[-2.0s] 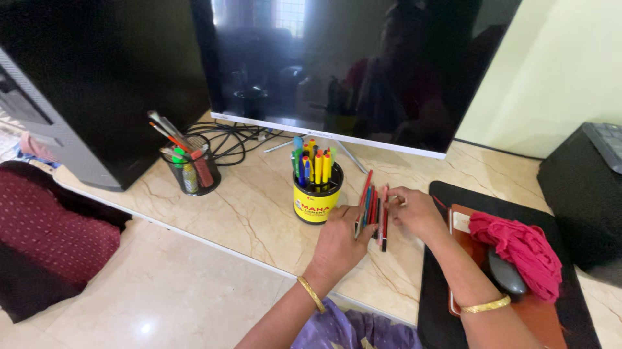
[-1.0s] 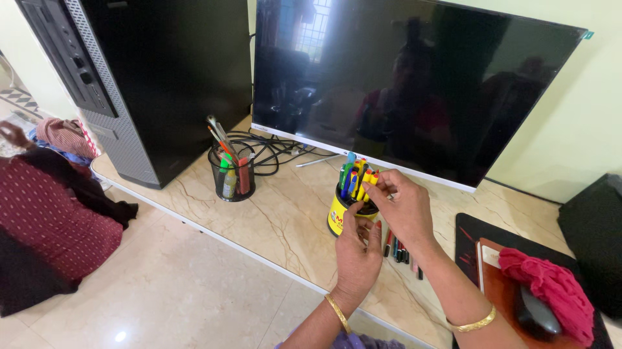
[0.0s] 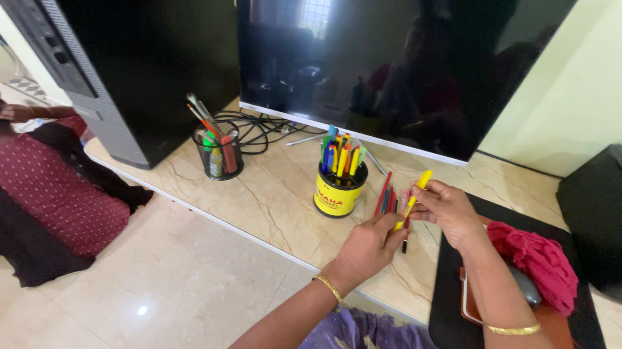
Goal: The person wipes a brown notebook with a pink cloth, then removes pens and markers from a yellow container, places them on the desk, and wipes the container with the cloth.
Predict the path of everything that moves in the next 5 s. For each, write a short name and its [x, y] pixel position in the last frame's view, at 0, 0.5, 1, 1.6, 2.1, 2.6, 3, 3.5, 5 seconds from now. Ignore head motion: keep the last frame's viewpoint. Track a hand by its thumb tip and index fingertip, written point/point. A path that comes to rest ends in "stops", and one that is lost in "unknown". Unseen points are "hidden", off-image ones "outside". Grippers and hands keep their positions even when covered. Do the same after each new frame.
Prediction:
yellow pen: [412, 201] [415, 222] [410, 224] [408, 220] [407, 218] [410, 227] stops
yellow pen: hidden hidden hidden hidden hidden [357, 162] [357, 162] [356, 161] [410, 211]
left hand: [406, 234]/[402, 221] [407, 249]/[410, 234] [412, 259]/[411, 243] [399, 239]/[395, 229] [398, 244]/[390, 230] [398, 237]/[389, 211] [389, 223]/[366, 182] [388, 223]/[359, 182] [392, 226]/[395, 219]
right hand: [418, 189]/[411, 189] [415, 207]/[415, 209] [409, 212]/[415, 203] [408, 214]/[411, 205] [412, 219]/[408, 204] [412, 209]/[411, 200] [376, 172]/[378, 164] [357, 162]/[365, 163] [417, 178]/[413, 176]

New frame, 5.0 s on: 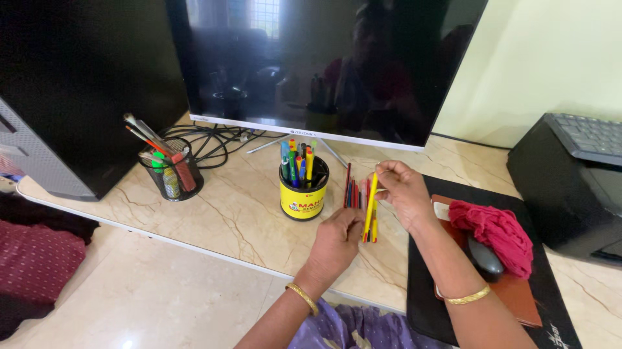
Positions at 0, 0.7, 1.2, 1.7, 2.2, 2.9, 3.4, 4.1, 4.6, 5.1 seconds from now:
yellow pen: [370, 207] [390, 216] [384, 209] [375, 224] stops
yellow pen: [309, 165] [309, 165] [309, 165] [309, 165] [310, 166] [310, 163] [363, 147] [388, 216] [384, 217] [375, 227]
left hand: [359, 222]/[362, 215] [382, 248]/[383, 227] [381, 246]/[380, 238] [358, 219]/[347, 193] [349, 218]/[330, 185] [348, 215]/[336, 195] [352, 211]/[340, 195] [381, 258]/[384, 239] [378, 250]/[379, 236] [361, 224]/[347, 192]
right hand: [379, 171]/[375, 170] [385, 186]/[388, 185] [380, 198]/[382, 191] [382, 191]/[385, 186] [319, 173]/[319, 160] [317, 161]/[323, 157] [383, 128]/[381, 127] [388, 196]/[389, 200] [386, 197]/[390, 196] [348, 171]/[349, 163]

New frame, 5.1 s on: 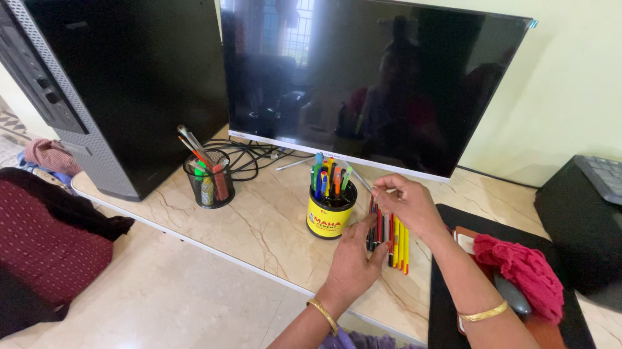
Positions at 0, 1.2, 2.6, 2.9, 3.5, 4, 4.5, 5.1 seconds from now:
light green pen: [345, 179] [405, 224] [412, 250] stops
orange pen: [337, 181] [337, 181] [337, 181] [337, 181] [338, 181] [337, 182] [341, 180] [411, 224]
left hand: [386, 248]/[373, 215] [398, 263]/[396, 240] [406, 268]/[404, 248] [374, 238]/[369, 221] [369, 235]/[360, 213] [368, 239]/[360, 212] [368, 238]/[359, 213] [396, 265]/[394, 239]
right hand: [376, 195]/[376, 187] [411, 195]/[411, 198] [401, 211]/[404, 202] [351, 193]/[352, 179] [339, 179]/[343, 169] [342, 175]/[343, 163] [344, 174]/[346, 168] [414, 181]/[409, 184]

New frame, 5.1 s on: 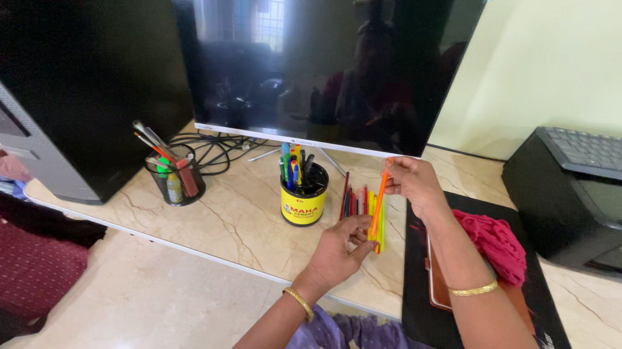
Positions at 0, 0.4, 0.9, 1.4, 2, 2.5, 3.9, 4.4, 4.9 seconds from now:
yellow pen container: [303, 198] [303, 198] [303, 198] [303, 198] [303, 198] [303, 198] [316, 192] stops
orange pen: [379, 205] [398, 225] [399, 220] [374, 243] stops
grey pen: [308, 165] [308, 165] [308, 165] [308, 165] [308, 165] [308, 165] [308, 165] [308, 165] [323, 174]
left hand: [373, 245]/[370, 220] [382, 261]/[388, 239] [387, 267]/[393, 252] [372, 241]/[370, 218] [337, 220]/[333, 202] [338, 218]/[333, 202] [335, 202]/[294, 174] [336, 204]/[296, 174] [335, 208]/[285, 169]
right hand: [387, 161]/[383, 165] [392, 192]/[395, 193] [390, 201]/[390, 197] [379, 193]/[382, 184] [298, 173]/[301, 163] [303, 170]/[303, 162] [314, 178]/[316, 164] [332, 161]/[326, 158] [324, 177]/[323, 156]

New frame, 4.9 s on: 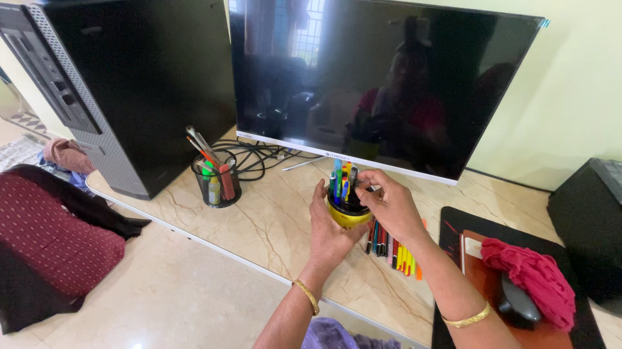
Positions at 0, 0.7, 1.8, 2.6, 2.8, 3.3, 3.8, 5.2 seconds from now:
grey pen: [361, 191] [375, 173] [419, 248] [432, 248] stops
grey pen: hidden hidden hidden [360, 188] [363, 187] [366, 184] [394, 175] [421, 254]
left hand: [367, 226]/[321, 184] [360, 230]/[332, 190] [413, 300]/[421, 276] [368, 233]/[322, 191] [371, 230]/[329, 189] [366, 229]/[327, 185] [347, 220]/[343, 204] [401, 261]/[397, 237]
right hand: [359, 194]/[359, 174] [390, 155]/[384, 155] [420, 222]/[421, 220] [365, 190]/[364, 173] [363, 188]/[364, 176] [365, 184]/[367, 176] [413, 158]/[418, 151] [410, 211]/[413, 203]

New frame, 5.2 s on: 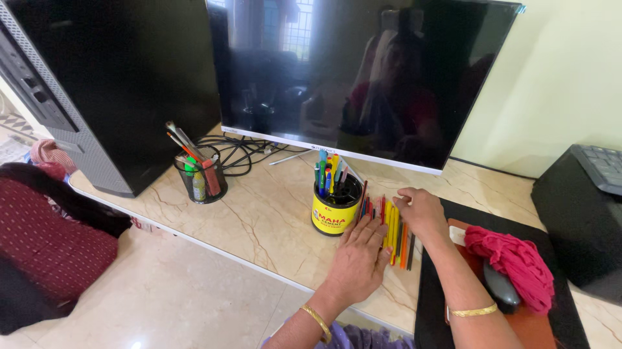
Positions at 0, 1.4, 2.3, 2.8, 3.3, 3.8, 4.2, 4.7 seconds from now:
pink pen: [343, 177] [397, 204] [384, 233] stops
light blue pen: hidden [345, 174] [345, 174] [345, 173] [397, 146] [401, 227] [396, 233] [401, 239]
left hand: [387, 249]/[383, 226] [363, 238]/[360, 225] [354, 235]/[351, 212] [349, 225]/[346, 199] [348, 224]/[343, 195] [383, 267]/[392, 251] [386, 272]/[392, 252] [362, 237]/[364, 224]
right hand: [396, 199]/[399, 191] [415, 175]/[411, 176] [378, 191]/[379, 182] [344, 175]/[349, 172] [413, 129]/[409, 135] [402, 205]/[403, 209] [395, 211]/[399, 209] [391, 201]/[391, 197]

